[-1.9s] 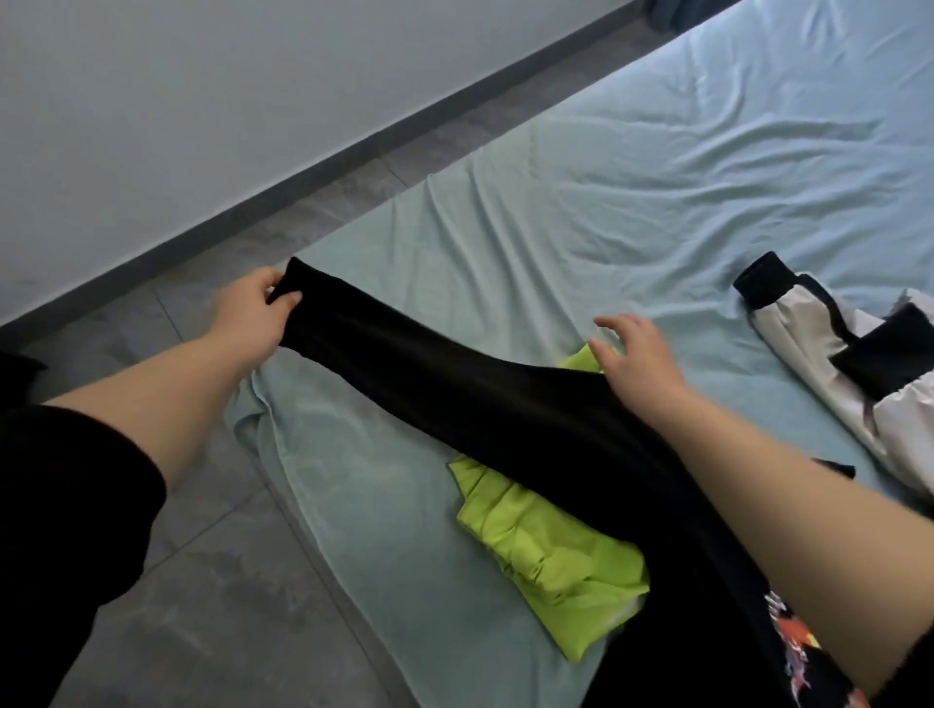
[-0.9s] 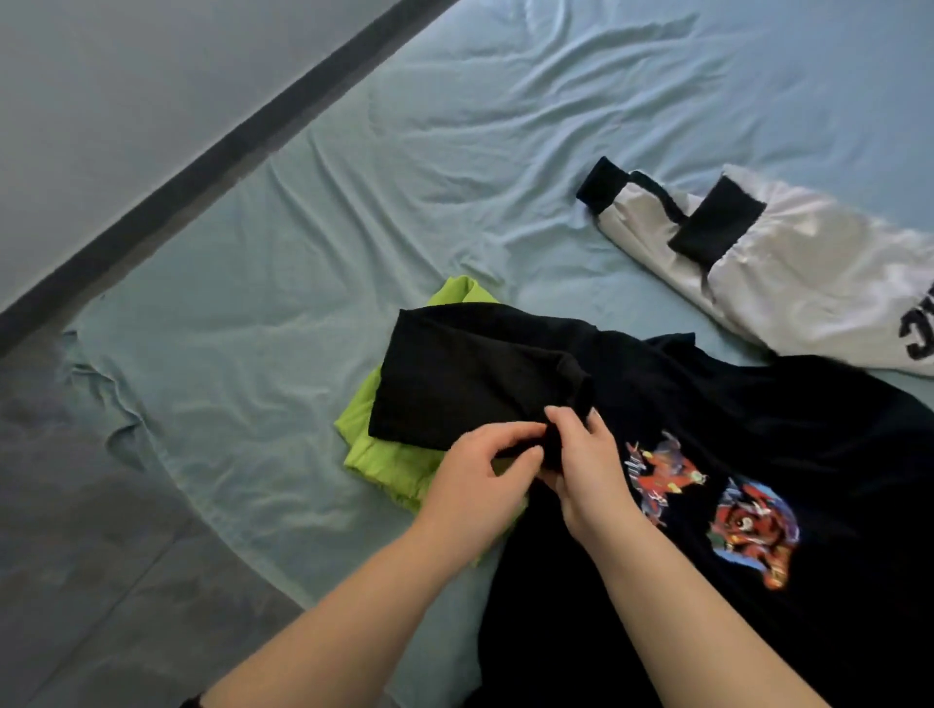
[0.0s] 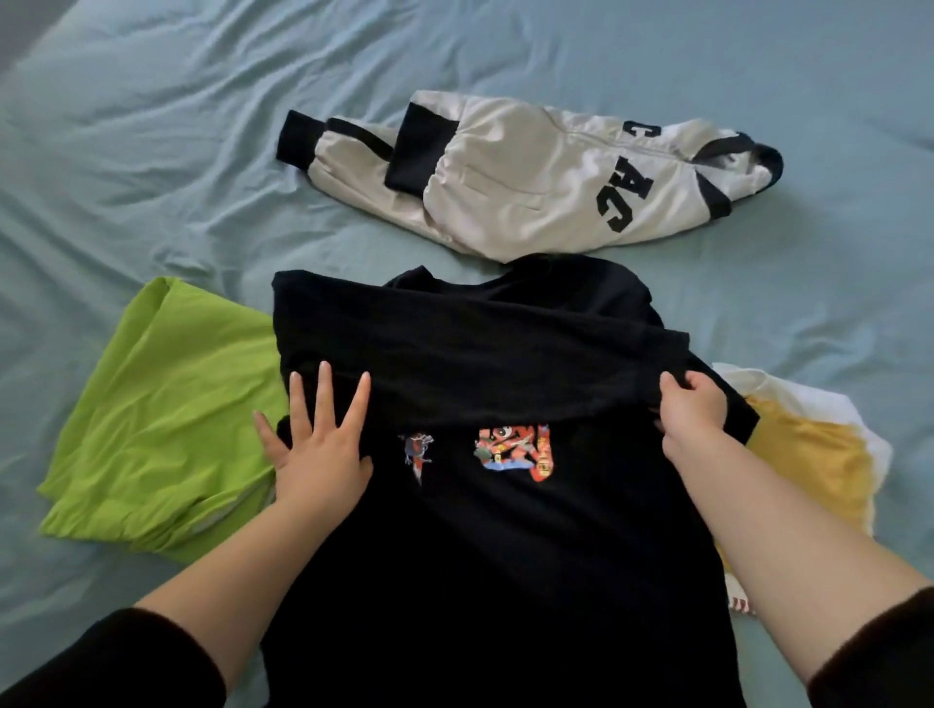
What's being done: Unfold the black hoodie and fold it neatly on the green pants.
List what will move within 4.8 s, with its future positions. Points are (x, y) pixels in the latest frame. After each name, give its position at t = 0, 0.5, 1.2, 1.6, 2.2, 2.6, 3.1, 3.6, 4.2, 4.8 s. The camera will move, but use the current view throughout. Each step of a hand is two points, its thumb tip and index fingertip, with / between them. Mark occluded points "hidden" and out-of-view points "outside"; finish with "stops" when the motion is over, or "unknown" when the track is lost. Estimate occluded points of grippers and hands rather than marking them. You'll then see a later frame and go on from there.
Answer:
black sweatshirt with cartoon print: (489, 489) (491, 499) (492, 528) (484, 522) (472, 461) (476, 462) (487, 446) (490, 453) (487, 482) (480, 478)
left hand: (371, 452)/(360, 371) (348, 458)/(352, 398) (246, 559)/(250, 566) (322, 509)/(296, 456) (378, 269)/(381, 256) (400, 285)/(391, 287) (403, 245)/(401, 235) (469, 389)/(445, 315) (611, 649)/(590, 527) (570, 621)/(587, 522)
right hand: (664, 374)/(678, 371) (509, 434)/(522, 390) (393, 593)/(381, 530) (396, 502)/(402, 446) (539, 275)/(534, 280) (557, 283)/(562, 269) (577, 263)/(589, 248) (520, 386)/(541, 340) (687, 548)/(695, 561) (649, 592)/(666, 595)

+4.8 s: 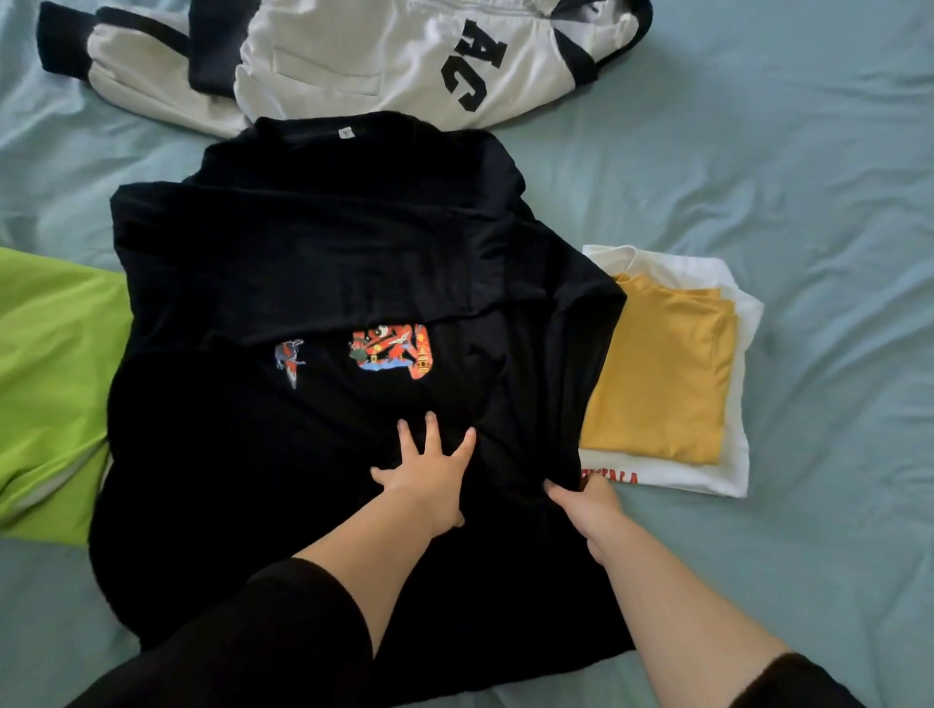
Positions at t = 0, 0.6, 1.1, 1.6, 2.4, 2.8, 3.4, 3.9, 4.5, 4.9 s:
black sweatshirt with cartoon print: (358, 401) (369, 421) (392, 429) (412, 446) (435, 458) (427, 420) (552, 380) (453, 401) (373, 385) (375, 388)
left hand: (456, 520)/(471, 426) (499, 474)/(475, 418) (621, 515)/(574, 464) (650, 539)/(545, 473) (805, 401)/(796, 388) (830, 395)/(811, 394) outside (609, 177)/(607, 169) (180, 266)/(180, 259) (162, 271)/(130, 258)
right hand: (540, 481)/(561, 481) (581, 494)/(576, 498) (598, 473)/(586, 469) (705, 433)/(697, 441) (860, 348)/(845, 333) outside outside (663, 277)/(596, 308) (538, 257)/(530, 252) (517, 286)/(507, 311)

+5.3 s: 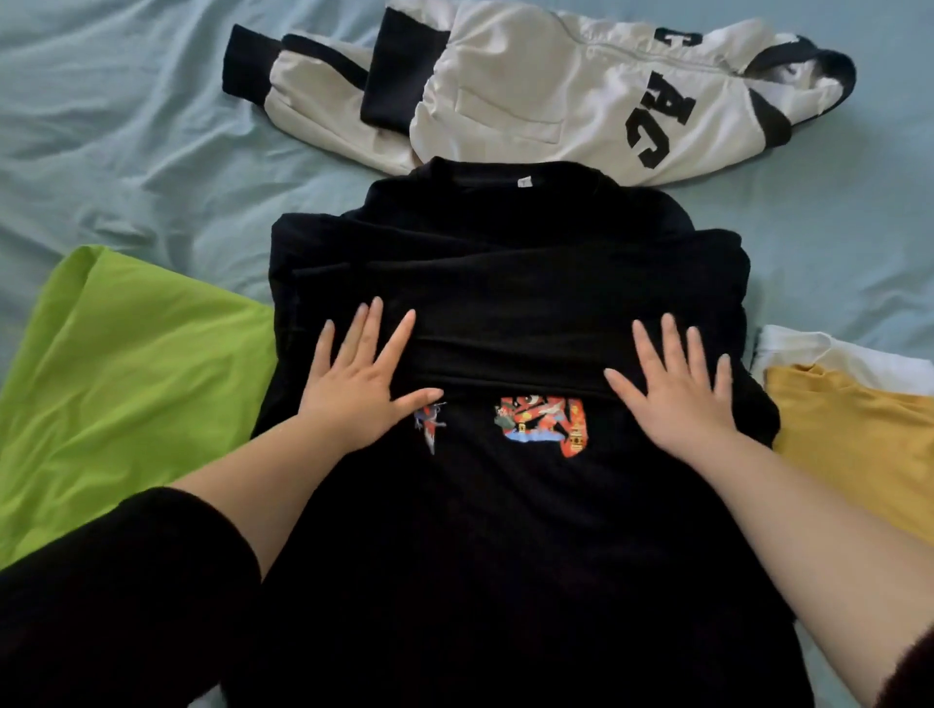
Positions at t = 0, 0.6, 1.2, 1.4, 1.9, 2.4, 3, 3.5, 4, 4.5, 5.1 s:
black sweatshirt with cartoon print: (511, 460) (508, 464) (525, 522) (529, 514) (542, 576) (561, 622) (550, 541) (534, 502) (534, 439) (530, 414) (512, 403)
left hand: (440, 385)/(406, 306) (461, 589)/(423, 466) outside/(304, 677) outside outside outside (313, 631)/(270, 586) (408, 584)/(377, 577) (398, 311)/(377, 306) (368, 269)/(348, 271) (444, 354)/(423, 291)
right hand: (610, 371)/(634, 323) (535, 539)/(560, 462) outside/(739, 669) outside outside outside (777, 613)/(783, 553) (676, 582)/(718, 564) (691, 307)/(704, 312) (708, 272)/(685, 258) (586, 337)/(602, 286)

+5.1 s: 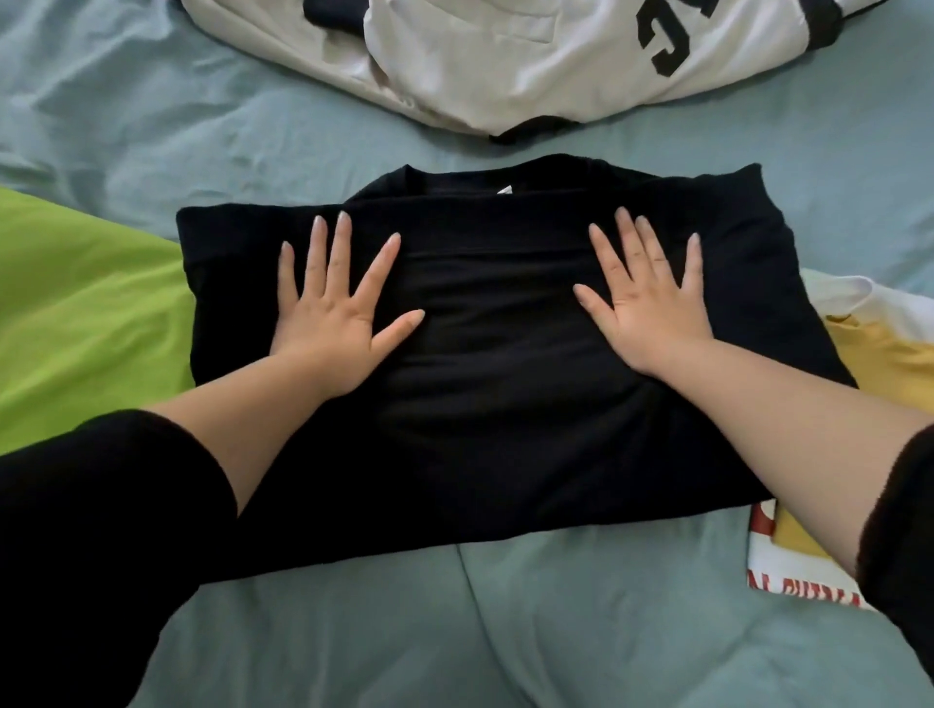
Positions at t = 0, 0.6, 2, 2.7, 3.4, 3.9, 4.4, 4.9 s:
black sweatshirt with cartoon print: (496, 365) (500, 337) (600, 534) (590, 531) (534, 503) (493, 543) (476, 541) (476, 543)
left hand: (416, 310)/(387, 233) (431, 482)/(437, 394) outside (741, 682)/(698, 576) (899, 536)/(881, 506) (478, 492)/(470, 477) (349, 486)/(327, 467) (463, 502)/(431, 423)
right hand: (584, 287)/(603, 225) (617, 456)/(590, 402) outside outside outside outside outside (500, 524)/(522, 452)

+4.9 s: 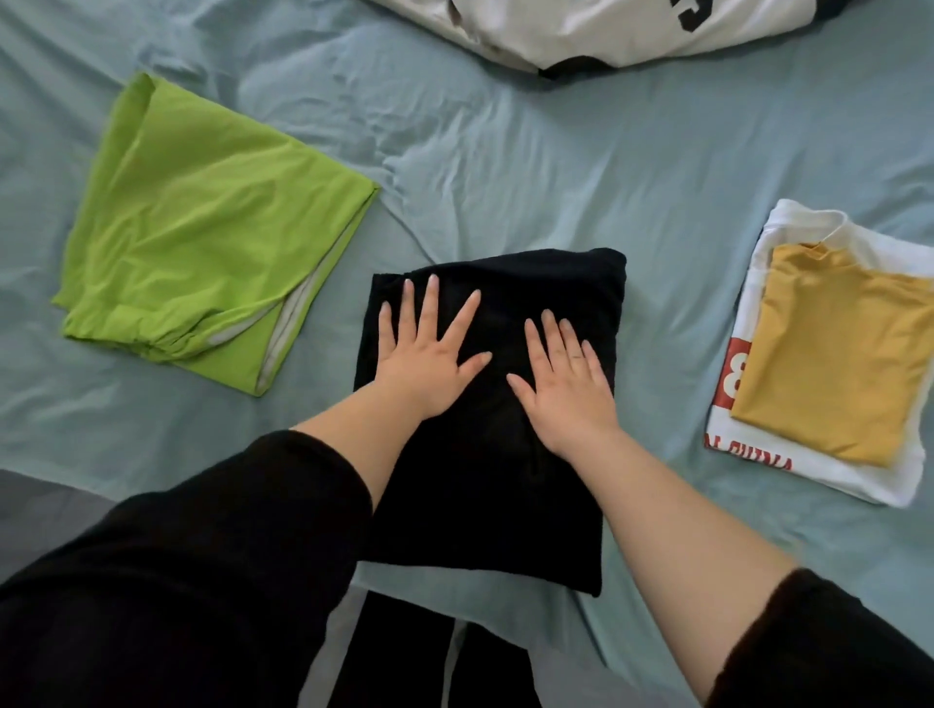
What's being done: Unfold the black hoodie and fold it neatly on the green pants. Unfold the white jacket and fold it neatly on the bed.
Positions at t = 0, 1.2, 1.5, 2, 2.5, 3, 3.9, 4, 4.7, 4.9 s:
black sweatshirt with cartoon print: (489, 423) (493, 419) (389, 330) (240, 250) (200, 229) stops
white jacket with black trim: (606, 26) (606, 26) (606, 26) (606, 26) (606, 26) (606, 26) (603, 23) (601, 47) (633, 304) (631, 345)
left hand: (487, 351)/(469, 291) (396, 383)/(390, 363) (241, 232)/(235, 199) (153, 246)/(57, 158) (337, 331)/(344, 226) (586, 191)/(461, 164) (589, 198)/(464, 163) (582, 222)/(473, 169) (559, 402)/(553, 375) (570, 461)/(572, 459)
right hand: (513, 372)/(536, 322) (555, 417)/(562, 406) (433, 308)/(452, 287) (236, 312)/(258, 322) (419, 346)/(421, 351) (578, 276)/(605, 234) (596, 130)/(594, 118) (592, 154)/(588, 145) (631, 482)/(618, 487) (705, 437)/(690, 466)

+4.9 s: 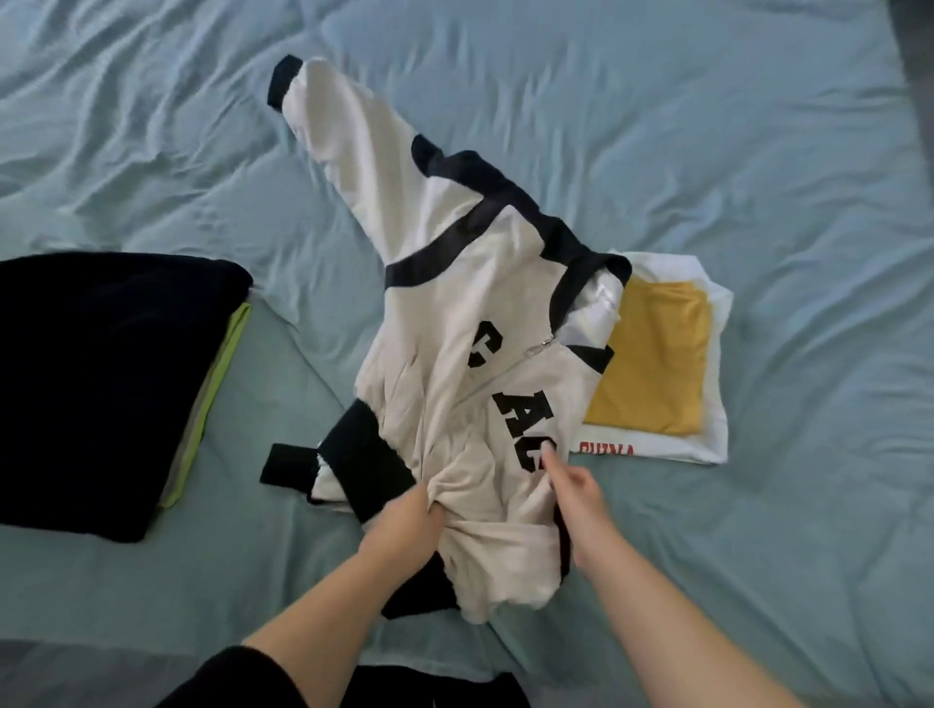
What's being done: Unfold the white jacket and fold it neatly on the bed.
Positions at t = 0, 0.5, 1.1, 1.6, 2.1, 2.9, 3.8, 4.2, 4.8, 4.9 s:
white jacket with black trim: (467, 387) (473, 405) (482, 540) (464, 548) (506, 473) (498, 332) (460, 380) (439, 378) (458, 371) (462, 372)
left hand: (440, 494)/(449, 491) (435, 415)/(421, 367) (413, 476)/(374, 423) (411, 416)/(381, 360) (345, 306)/(339, 308) (431, 435)/(405, 445) (476, 497)/(408, 459) (422, 450)/(437, 436) (440, 438)/(466, 424) (484, 457)/(507, 428)
right hand: (538, 446)/(542, 472) (518, 477)/(515, 472) (622, 441)/(597, 480) (487, 529)/(491, 513) (688, 328)/(690, 318) (644, 451)/(638, 452) (530, 534)/(538, 549) (551, 496)/(542, 486) (661, 425)/(662, 408) (786, 424)/(784, 377)

